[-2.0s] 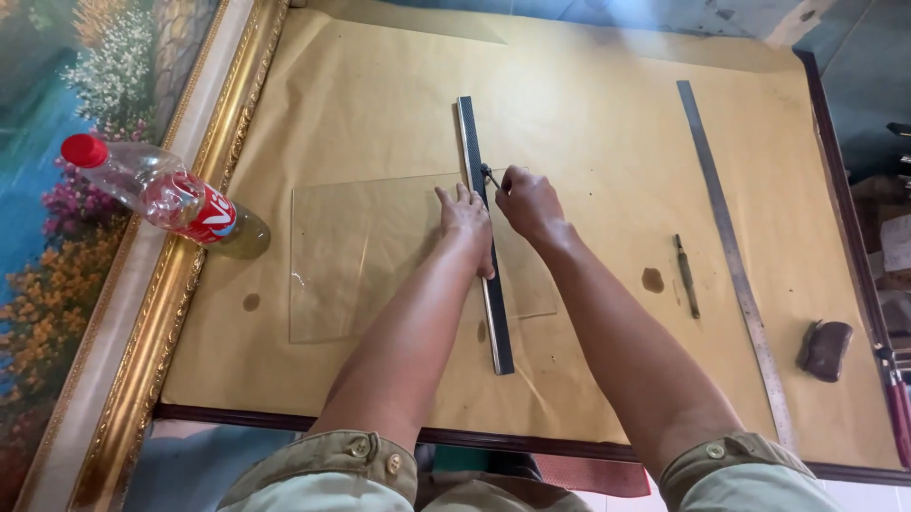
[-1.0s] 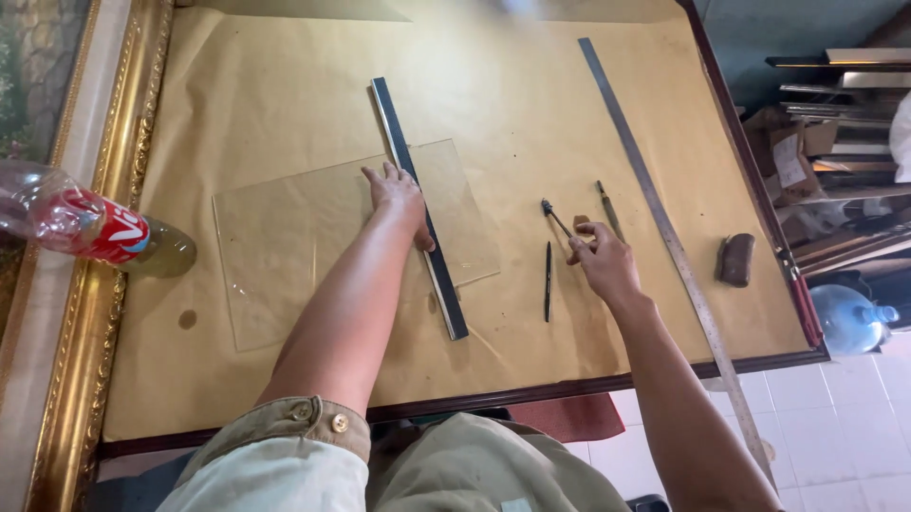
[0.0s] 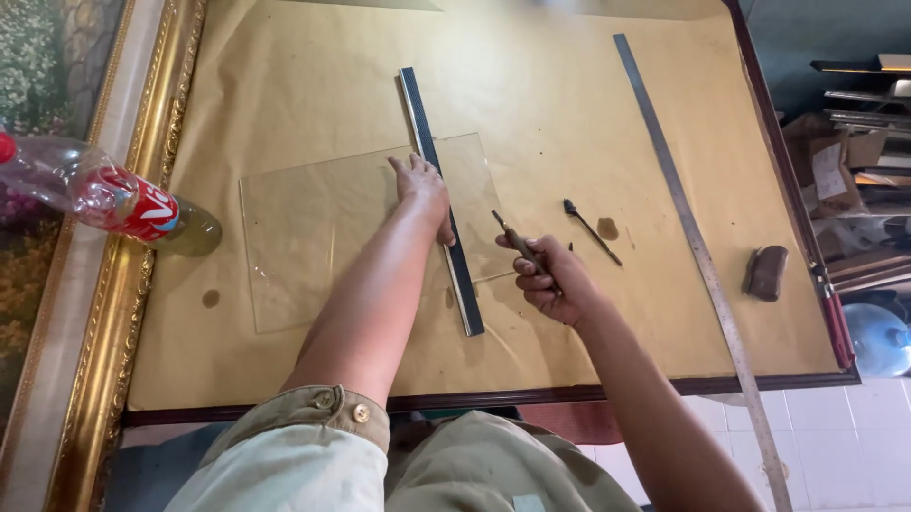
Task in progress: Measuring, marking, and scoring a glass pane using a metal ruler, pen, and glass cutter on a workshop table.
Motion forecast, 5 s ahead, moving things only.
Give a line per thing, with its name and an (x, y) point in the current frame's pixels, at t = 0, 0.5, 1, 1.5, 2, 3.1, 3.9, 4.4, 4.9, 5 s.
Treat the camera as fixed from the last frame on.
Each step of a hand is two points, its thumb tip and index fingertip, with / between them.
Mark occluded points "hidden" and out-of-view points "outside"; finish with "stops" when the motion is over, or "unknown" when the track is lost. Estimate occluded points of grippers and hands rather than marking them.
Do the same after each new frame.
wooden-handled glass cutter: (524, 250) (508, 263) (494, 270) (469, 259) (438, 144) (433, 137) (434, 139) (452, 201) (483, 291) (491, 289)
right hand: (529, 246)/(499, 241) (505, 261)/(490, 249) (486, 276)/(492, 271) (469, 268)/(480, 263) (437, 150)/(447, 153) (437, 134)/(450, 143) (439, 136)/(449, 145) (452, 205)/(456, 202) (475, 306)/(491, 297) (480, 305)/(500, 300)

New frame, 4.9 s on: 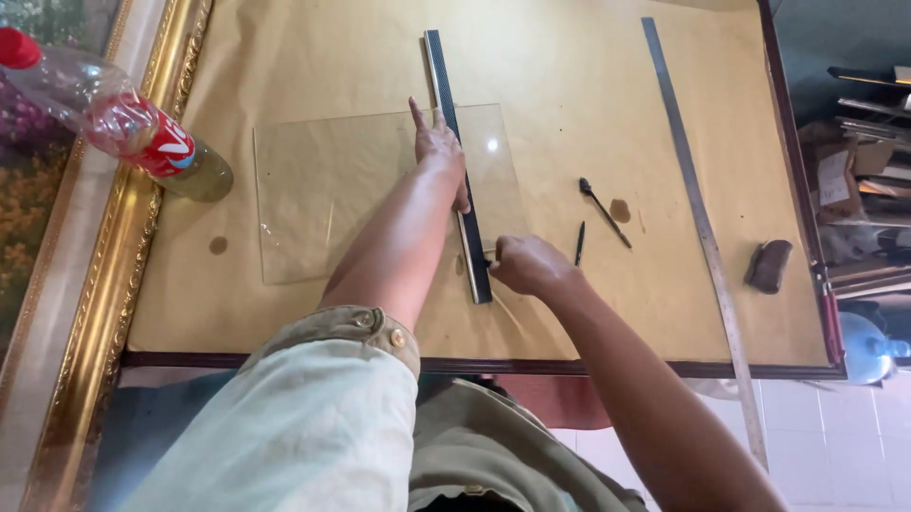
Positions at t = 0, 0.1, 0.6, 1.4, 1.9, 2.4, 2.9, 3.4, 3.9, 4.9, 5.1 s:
black straightedge bar: (457, 168) (458, 168) (465, 159) (549, 133) stops
wooden-handled glass cutter: (492, 259) (502, 256) (513, 243) (599, 222) stops
narrow clear glass strip: hidden hidden hidden hidden hidden (513, 146) (518, 169) (540, 169) (666, 172) (749, 115) (746, 117)
left hand: (465, 214)/(451, 147) (466, 212)/(453, 143) (450, 206)/(423, 165) (289, 248)/(251, 247) (207, 220)/(237, 220) (316, 233)/(312, 215) (337, 260)/(357, 296) (402, 239)/(401, 271) (539, 222)/(529, 245) (656, 188)/(645, 208) (641, 199)/(631, 223)
right hand: (486, 270)/(501, 264) (493, 268)/(512, 266) (486, 275)/(513, 268) (515, 233)/(533, 210) (520, 208)/(513, 205) (522, 209)/(512, 200) (527, 212)/(517, 207) (544, 217)/(538, 208) (657, 219)/(666, 207) (810, 134)/(823, 132) (789, 144)/(787, 140)

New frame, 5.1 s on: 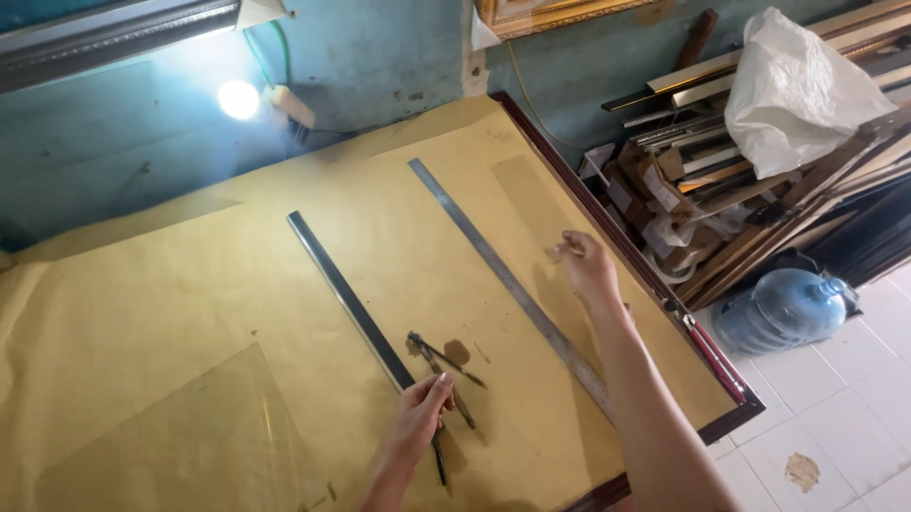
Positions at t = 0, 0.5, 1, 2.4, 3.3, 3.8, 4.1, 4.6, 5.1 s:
rectangular clear glass pane: (185, 455) (185, 455) (219, 459) (160, 378) outside outside outside outside outside
left hand: (448, 374)/(449, 405) (317, 500)/(337, 491) outside outside outside outside outside (66, 447)/(21, 433) outside/(180, 496)
right hand: (558, 247)/(562, 236) (349, 418)/(351, 398) (283, 430)/(299, 406) (128, 311)/(131, 304) outside outside outside outside (340, 436)/(329, 418)

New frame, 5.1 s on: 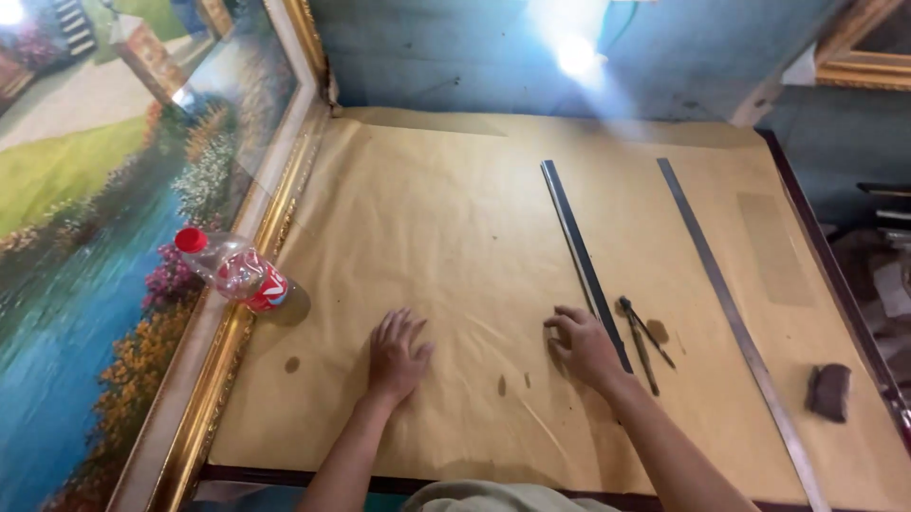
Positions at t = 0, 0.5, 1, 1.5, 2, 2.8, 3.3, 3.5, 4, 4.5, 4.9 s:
squarish clear glass pane: (424, 100) (424, 100) (424, 100) (424, 100) (430, 83) (472, 190) (462, 285) (455, 283) (460, 292) stops
long steel ruler: (742, 334) (742, 334) (742, 334) (742, 334) (742, 334) (742, 334) (742, 334) (742, 334) (742, 334) (757, 370) (726, 363)
left hand: (429, 346)/(423, 323) (431, 348)/(425, 322) (438, 303)/(428, 293) (453, 245)/(443, 225) (454, 243)/(440, 225) (410, 256)/(450, 251) (414, 301)/(437, 305) (406, 305)/(429, 310) (463, 308)/(456, 322) (685, 374)/(688, 337) (576, 333)/(577, 304)
right hand: (551, 342)/(547, 325) (553, 347)/(546, 329) (545, 302)/(543, 287) (523, 74)/(516, 87) (517, 37)/(505, 48) (569, 225)/(554, 223) (546, 329)/(533, 322) (534, 340)/(521, 333) (670, 342)/(675, 337) (734, 357)/(753, 344) (710, 358)/(715, 348)

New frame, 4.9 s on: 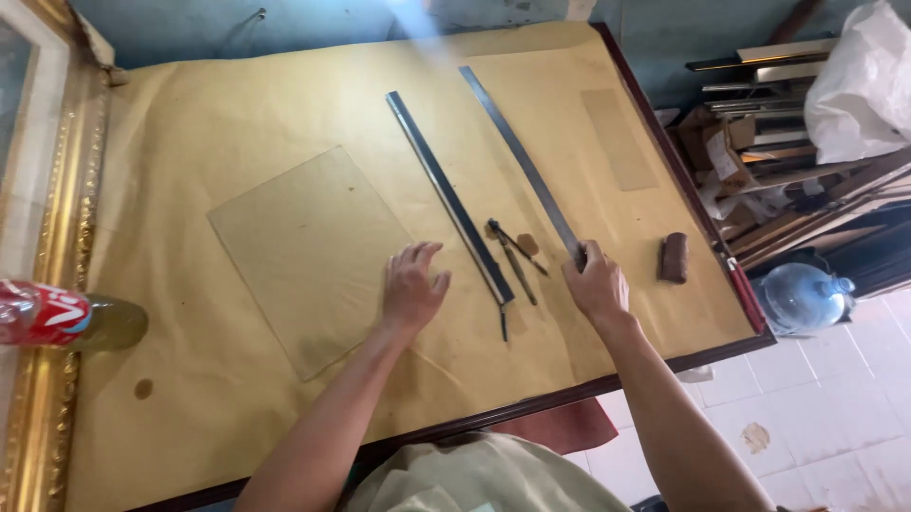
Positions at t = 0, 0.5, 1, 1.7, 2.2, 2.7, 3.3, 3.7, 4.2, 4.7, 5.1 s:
long steel ruler: (584, 266) (411, 335) (420, 380) (434, 393) stops
left hand: (446, 275)/(441, 245) (301, 260)/(296, 243) (311, 192)/(279, 177) (310, 197)/(281, 189) (308, 202)/(279, 190) (314, 201)/(282, 190) stops
right hand: (569, 265)/(574, 254) (398, 345)/(411, 313) (403, 381)/(416, 356) (411, 392)/(429, 370) (409, 386)/(418, 362) (415, 387)/(425, 363) stops

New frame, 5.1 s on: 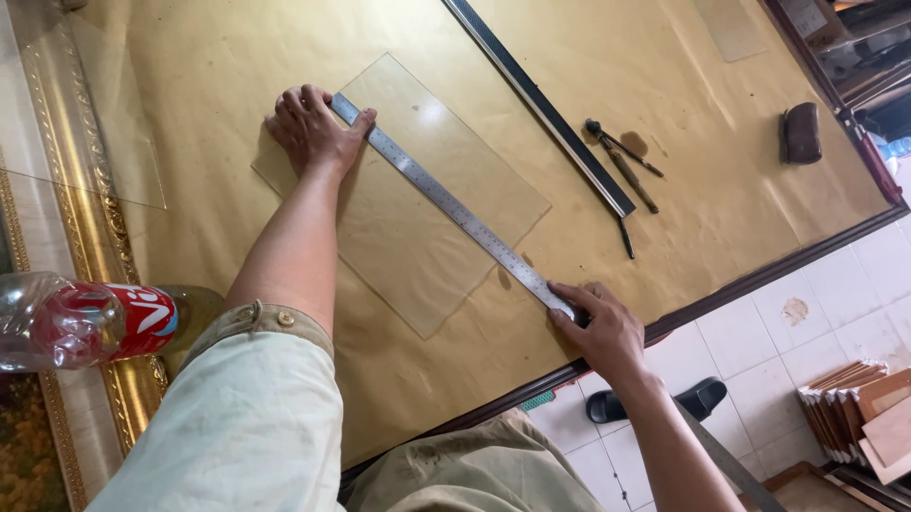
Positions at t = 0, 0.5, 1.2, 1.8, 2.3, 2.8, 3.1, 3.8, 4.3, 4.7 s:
squarish clear glass pane: (404, 191) (404, 191) (403, 194) (413, 203) (414, 221) (408, 214) stops
long steel ruler: (568, 311) (568, 311) (577, 307) (649, 239) (656, 230) (665, 198) (633, 194) (623, 202) stops
thin black pen: (626, 238) (626, 238) (626, 238) (626, 238) (626, 238) (626, 238) (626, 238) (626, 238) (605, 241) (594, 196)
left hand: (371, 114)/(324, 104) (370, 113)/(323, 104) (387, 171)/(343, 111) (412, 216)/(334, 205) (394, 270)/(328, 262) (368, 287)/(321, 277) (356, 295)/(306, 299) (342, 294)/(296, 323) stops
right hand: (552, 310)/(552, 286) (552, 310)/(552, 286) (560, 312)/(561, 275) (655, 257)/(652, 227) (648, 249)/(634, 220) (664, 215)/(654, 187) (635, 207)/(622, 184) (630, 215)/(618, 198) (608, 242)/(597, 239) (581, 220)/(574, 195)

